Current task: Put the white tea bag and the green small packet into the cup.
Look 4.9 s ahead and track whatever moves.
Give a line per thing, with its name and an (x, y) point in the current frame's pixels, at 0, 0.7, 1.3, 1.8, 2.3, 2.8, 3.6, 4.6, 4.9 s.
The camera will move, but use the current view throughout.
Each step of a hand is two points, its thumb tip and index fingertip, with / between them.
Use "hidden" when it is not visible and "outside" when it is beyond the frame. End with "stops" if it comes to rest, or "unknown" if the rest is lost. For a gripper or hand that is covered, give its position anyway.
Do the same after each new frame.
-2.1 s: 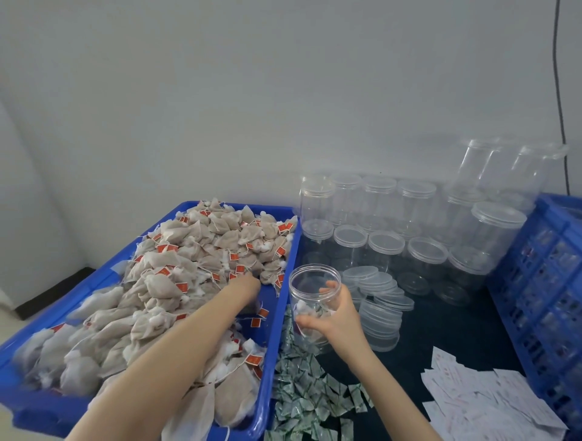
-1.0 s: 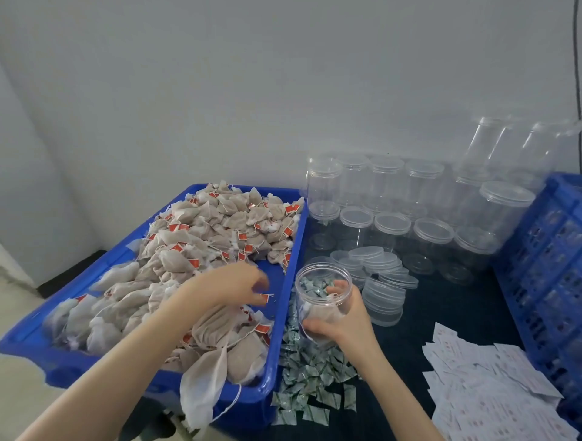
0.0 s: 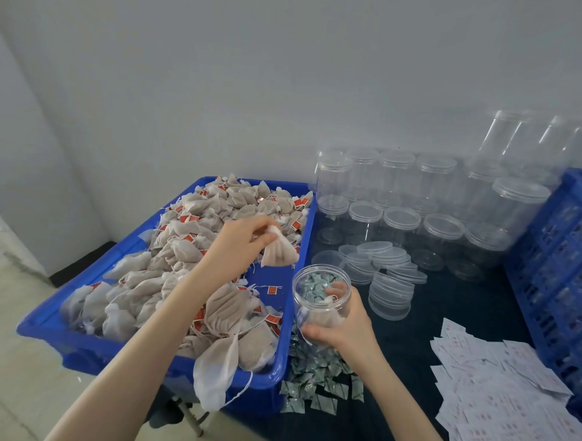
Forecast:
clear plastic cup: (321, 305) (325, 300) (323, 301) (324, 305) (325, 309) (322, 309) (371, 304) (447, 316) (444, 317)
white tea bag: (279, 249) (325, 302) (323, 306) (324, 310) (324, 315) (322, 315) hidden hidden hidden
white tea bag: hidden hidden hidden hidden (268, 306) (321, 237) (374, 297) (451, 305) (449, 306)
small green packet: hidden hidden hidden hidden hidden hidden hidden (382, 359) (393, 347)
left hand: (274, 232)/(282, 229) (326, 283)/(335, 283) (274, 320)/(277, 315) (279, 331)/(277, 314) (266, 286)/(280, 293) (305, 216)/(326, 216) (376, 287)/(386, 297) (383, 357)/(385, 352) (391, 297)/(397, 301)
right hand: (303, 337)/(323, 288) (304, 330)/(326, 281) (305, 334)/(326, 286) (305, 338)/(328, 287) (307, 344)/(328, 292) (304, 343)/(327, 291) (346, 328)/(374, 281) (418, 332)/(450, 300) (413, 334)/(449, 301)

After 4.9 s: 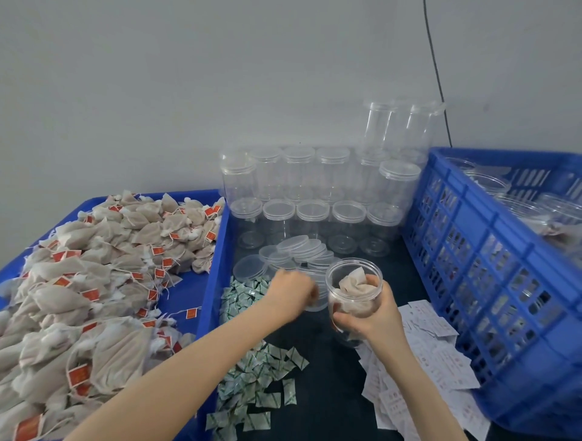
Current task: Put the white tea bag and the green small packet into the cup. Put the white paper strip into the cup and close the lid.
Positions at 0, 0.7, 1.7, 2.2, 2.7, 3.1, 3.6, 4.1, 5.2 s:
clear plastic cup: (353, 299) (336, 314) (396, 312) (404, 318) (406, 319) (408, 317) (408, 306) (443, 250) outside
white tea bag: (356, 287) (340, 307) (394, 301) (403, 307) (405, 309) (407, 305) hidden hidden hidden
small green packet: (317, 338) (336, 298) (395, 309) (404, 316) (407, 317) (409, 314) (417, 281) (428, 241) outside
white paper slip: hidden hidden hidden hidden hidden (388, 266) (406, 293) (448, 237) outside
left hand: (309, 290)/(316, 293) (341, 300)/(337, 295) (369, 318)/(366, 314) (370, 306)/(364, 314) (365, 297)/(366, 302) (380, 254)/(386, 254) (406, 281)/(413, 281) (432, 275)/(435, 215) (554, 179)/outside
right hand: (329, 323)/(355, 282) (315, 339)/(339, 292) (370, 340)/(396, 294) (379, 350)/(404, 303) (381, 349)/(407, 304) (381, 345)/(409, 303) (380, 330)/(405, 291) (439, 243)/(444, 227) outside

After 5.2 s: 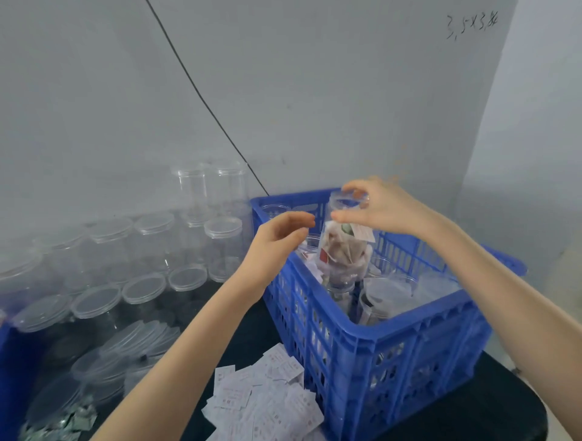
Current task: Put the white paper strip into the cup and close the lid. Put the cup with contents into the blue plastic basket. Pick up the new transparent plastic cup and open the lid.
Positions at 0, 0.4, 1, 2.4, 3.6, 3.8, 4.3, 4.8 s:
clear plastic cup: (346, 241) (335, 284) (330, 277) (336, 279) stops
clear plastic cup: (226, 249) (226, 249) (226, 249) (223, 250) (156, 346) (154, 348) (180, 342) (160, 357)
clear round plastic lid: (223, 226) (223, 226) (223, 226) (222, 228) (140, 308) (139, 309) (169, 305) (133, 323)
white paper slip: (361, 231) (346, 292) hidden hidden hidden hidden hidden hidden
left hand: (304, 229)/(315, 218) (295, 246)/(309, 240) (259, 251)/(272, 247) (151, 311)/(162, 304) (150, 324)/(144, 281) (153, 318)/(139, 295) (145, 316)/(140, 297) (156, 331)/(142, 300)
right hand: (328, 215)/(339, 192) (318, 292)/(315, 255) (323, 288)/(324, 247) (209, 246)/(245, 218) (129, 360)/(156, 306) (117, 365)/(150, 309) (149, 347)/(185, 307) (121, 371)/(164, 316)

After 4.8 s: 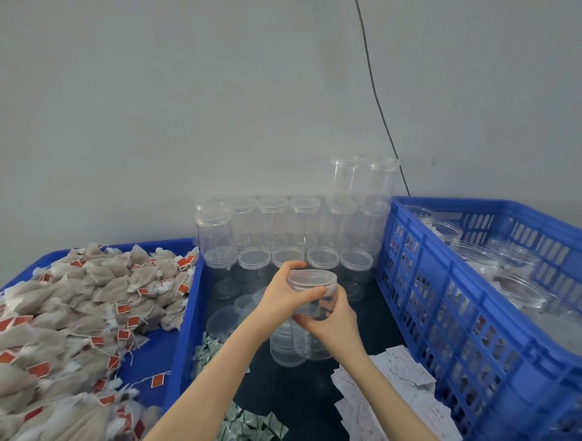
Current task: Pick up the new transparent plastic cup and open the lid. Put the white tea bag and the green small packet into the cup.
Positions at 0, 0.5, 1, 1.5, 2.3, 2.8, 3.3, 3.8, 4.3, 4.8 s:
clear plastic cup: (314, 316) (315, 311) (311, 321) (310, 323) (313, 340) (269, 352) (220, 365) (200, 368) stops
clear round plastic lid: (312, 280) (312, 279) (307, 290) (307, 291) (243, 298) (232, 302) (220, 306) stops
left hand: (326, 292)/(308, 264) (334, 285)/(298, 269) (322, 302)/(310, 263) (319, 306)/(310, 267) (257, 294)/(230, 299) (241, 282)/(244, 275) (122, 352)/(125, 340) (103, 353)/(110, 340) (90, 350)/(92, 341) (78, 339)/(85, 329)
right hand: (290, 316)/(319, 283) (294, 316)/(337, 268) (288, 327)/(333, 275) (288, 331)/(333, 277) (288, 352)/(335, 293) (244, 365)/(288, 297) (194, 386)/(234, 310) (178, 389)/(215, 318) (180, 396)/(213, 323) (180, 395)/(214, 324)

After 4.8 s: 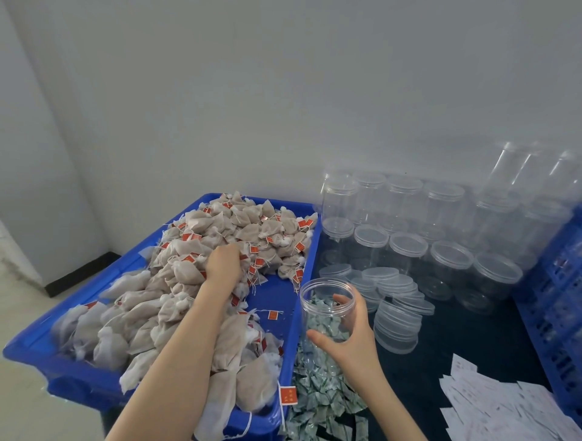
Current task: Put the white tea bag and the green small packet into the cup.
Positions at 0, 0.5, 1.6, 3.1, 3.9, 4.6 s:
white tea bag: hidden hidden (285, 254) (337, 333) (344, 334) (340, 338)
white tea bag: hidden hidden hidden (319, 249) (327, 348) (323, 353)
white tea bag: (257, 384) (257, 384) (257, 384) (257, 384) (255, 385) (284, 281)
left hand: (228, 262)/(231, 257) (266, 348)/(265, 341) (292, 222)/(294, 220) (319, 230)/(333, 225) (266, 386)/(275, 376) (288, 269)/(293, 271)
right hand: (304, 334)/(342, 284) (304, 336)/(338, 281) (300, 342)/(331, 283) (300, 341)/(335, 286) (308, 341)/(344, 283) (305, 348)/(338, 287)

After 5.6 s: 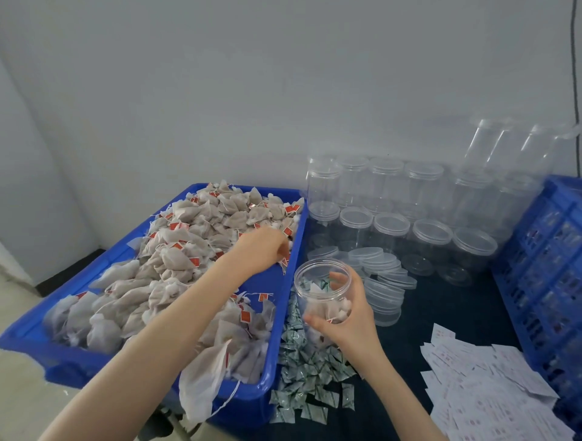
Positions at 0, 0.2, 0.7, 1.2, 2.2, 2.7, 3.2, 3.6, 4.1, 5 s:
clear plastic cup: (323, 301) (323, 302) (322, 301) (323, 302) (333, 311) (324, 315) (346, 314) (376, 316) (406, 329) (397, 337)
white tea bag: hidden hidden (268, 266) (327, 287) (334, 311) (326, 315) hidden hidden hidden hidden
white tea bag: hidden hidden hidden hidden hidden (288, 243) (345, 303) (378, 308) (410, 328) (400, 332)
left hand: (283, 251)/(286, 253) (263, 319)/(264, 308) (269, 263)/(275, 254) (325, 282)/(334, 276) (258, 322)/(263, 314) (287, 230)/(300, 225) (347, 283)/(359, 287) (377, 287)/(387, 295) (359, 363)/(365, 351) (404, 302)/(408, 295)
right hand: (302, 320)/(332, 265) (302, 322)/(332, 267) (301, 322)/(334, 267) (299, 318)/(328, 262) (310, 332)/(340, 277) (303, 337)/(332, 280) (320, 332)/(356, 272) (350, 331)/(390, 275) (380, 342)/(420, 298) (370, 344)/(405, 303)

